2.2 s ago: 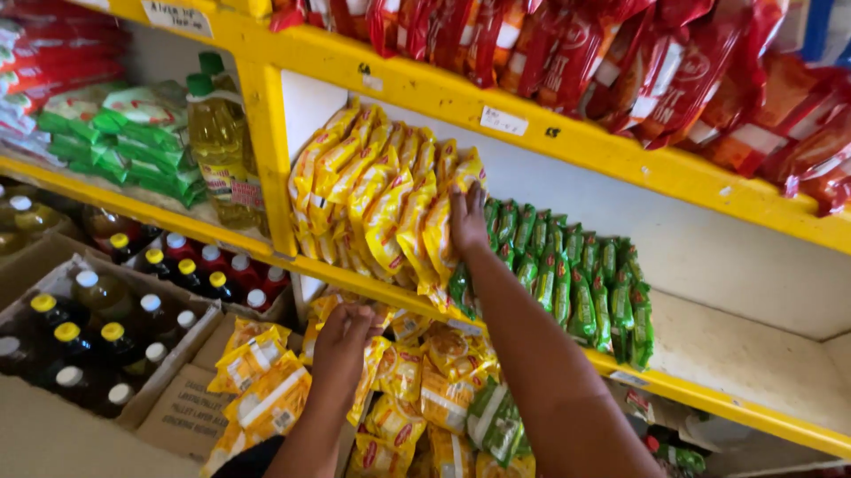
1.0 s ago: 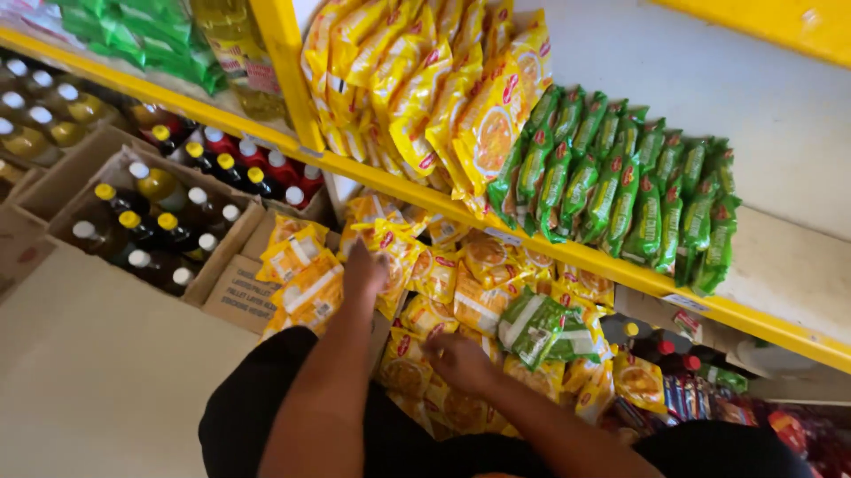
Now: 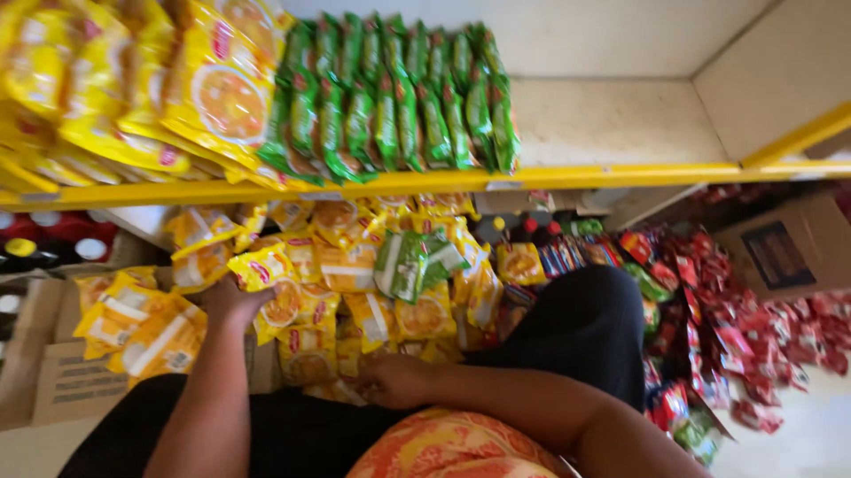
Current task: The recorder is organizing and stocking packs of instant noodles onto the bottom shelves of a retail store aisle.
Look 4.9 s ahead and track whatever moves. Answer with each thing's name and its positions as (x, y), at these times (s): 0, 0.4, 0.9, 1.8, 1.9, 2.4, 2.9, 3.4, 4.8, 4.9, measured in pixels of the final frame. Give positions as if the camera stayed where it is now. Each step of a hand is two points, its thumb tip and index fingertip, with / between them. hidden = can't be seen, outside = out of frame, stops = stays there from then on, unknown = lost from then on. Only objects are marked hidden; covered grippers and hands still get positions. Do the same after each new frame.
bunch of yellow noodle packs: (270, 287) (256, 325) (331, 302) (292, 274) (279, 272) (260, 282) (487, 207) (581, 177) (320, 102) (283, 104)
row of green noodle packs: (392, 100) (392, 100) (392, 100) (392, 100) (392, 100) (392, 100) (392, 100) (390, 118) (470, 103) (469, 106)
left hand: (280, 291)/(256, 270) (271, 287)/(260, 249) (339, 275)/(297, 247) (331, 270)/(307, 234) (329, 269)/(303, 232) (339, 275)/(323, 238) (287, 186)/(272, 174) (295, 145)/(266, 147) (321, 123)/(341, 109) (298, 125)/(322, 105)
right hand: (367, 397)/(355, 388) (422, 276)/(421, 267) (365, 282)/(389, 260) (365, 251)/(374, 220) (366, 243)/(372, 209) (345, 318)/(337, 263) (490, 228)/(523, 188) (594, 185)/(607, 154) (367, 114)/(388, 89) (339, 109)/(349, 83)

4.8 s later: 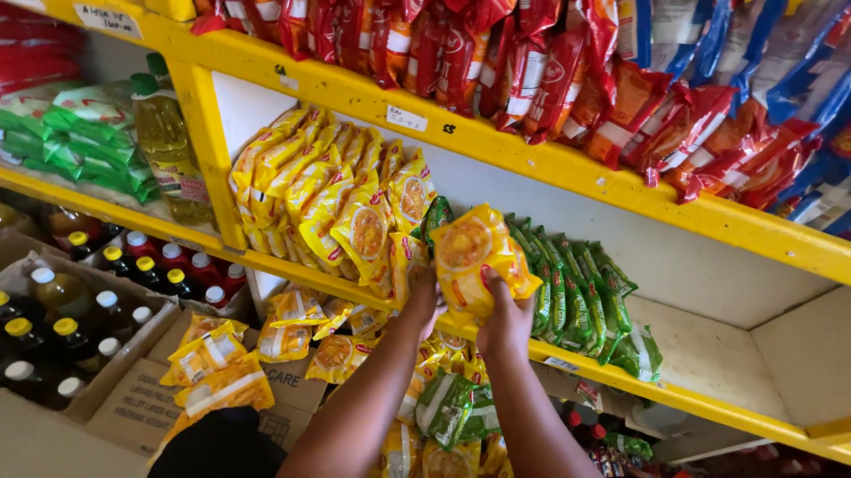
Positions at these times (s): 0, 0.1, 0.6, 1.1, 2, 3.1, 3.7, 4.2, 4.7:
bunch of yellow noodle packs: (479, 259) (457, 254) (455, 252) (438, 258) (428, 266) (448, 277) stops
small bunch of yellow noodle packs: hidden hidden hidden hidden hidden hidden hidden (490, 300) (489, 211)
left hand: (442, 264)/(455, 259) (430, 261)/(446, 253) (421, 296)/(412, 303) (414, 262)/(408, 261) (404, 292)/(389, 288) (332, 289)/(333, 296) (346, 278)/(343, 286) (455, 229)/(450, 230) (465, 219)/(453, 207)
right hand: (489, 271)/(505, 259) (471, 262)/(479, 248) (455, 263)/(487, 254) (429, 273)/(475, 248) (423, 306)/(458, 262) (428, 289)/(431, 289) (414, 369)/(414, 339) (504, 303)/(501, 268) (501, 204)/(511, 179)

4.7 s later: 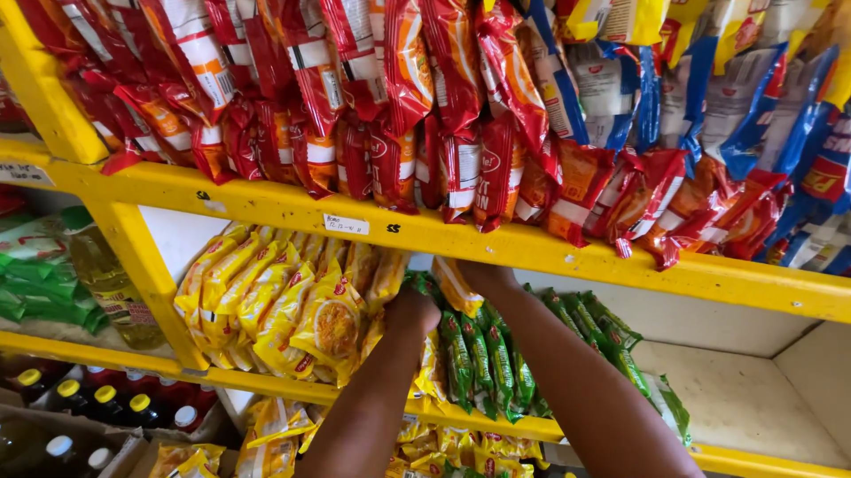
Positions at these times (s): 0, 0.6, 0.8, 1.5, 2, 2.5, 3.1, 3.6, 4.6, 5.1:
bunch of yellow noodle packs: (425, 369) (425, 369) (425, 369) (425, 369) (425, 369) (425, 369) (425, 369) (425, 369) (401, 361) (398, 363)
small bunch of yellow noodle packs: (456, 284) (428, 277) (422, 282) (413, 289) (406, 294) (425, 283) (409, 281) (403, 292) (408, 301) (408, 301)
row of green noodle packs: (545, 348) (545, 348) (545, 348) (545, 348) (545, 348) (545, 348) (553, 364) (550, 358) (547, 365) (547, 365)
left hand: (436, 294)/(423, 282) (428, 276)/(419, 267) (421, 271)/(419, 267) (422, 255)/(413, 265) (391, 263)/(383, 246) (423, 262)/(415, 250) (415, 295)/(411, 290) (422, 294)/(418, 294) (392, 397)/(363, 363) (370, 411)/(382, 374)
right hand: (467, 276)/(473, 248) (447, 271)/(459, 242) (437, 266)/(451, 238) (412, 295)/(422, 288) (424, 307)/(423, 294) (435, 310)/(435, 303) (433, 325)/(439, 297) (444, 319)/(447, 298) (400, 393)/(427, 348) (399, 395)/(414, 353)

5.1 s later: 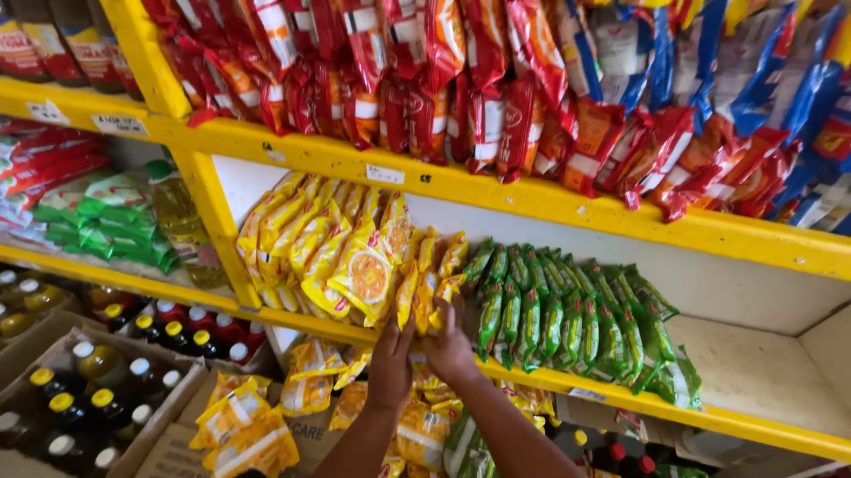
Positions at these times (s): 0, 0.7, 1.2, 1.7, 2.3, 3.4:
bunch of yellow noodle packs: (425, 300) (434, 286) (460, 289) (472, 290) (451, 279) (451, 279)
row of green noodle packs: (569, 312) (569, 312) (569, 312) (573, 304) (556, 295) (530, 288)
left hand: (399, 344)/(410, 312) (433, 300)/(422, 272) (433, 300)/(422, 273) (443, 302)/(429, 273) (533, 322)/(517, 280) (488, 306)/(475, 273)
right hand: (426, 333)/(440, 297) (435, 288)/(446, 274) (716, 344)/(714, 348) (660, 343)/(674, 340) (627, 318)/(627, 318) (609, 284)/(603, 275)

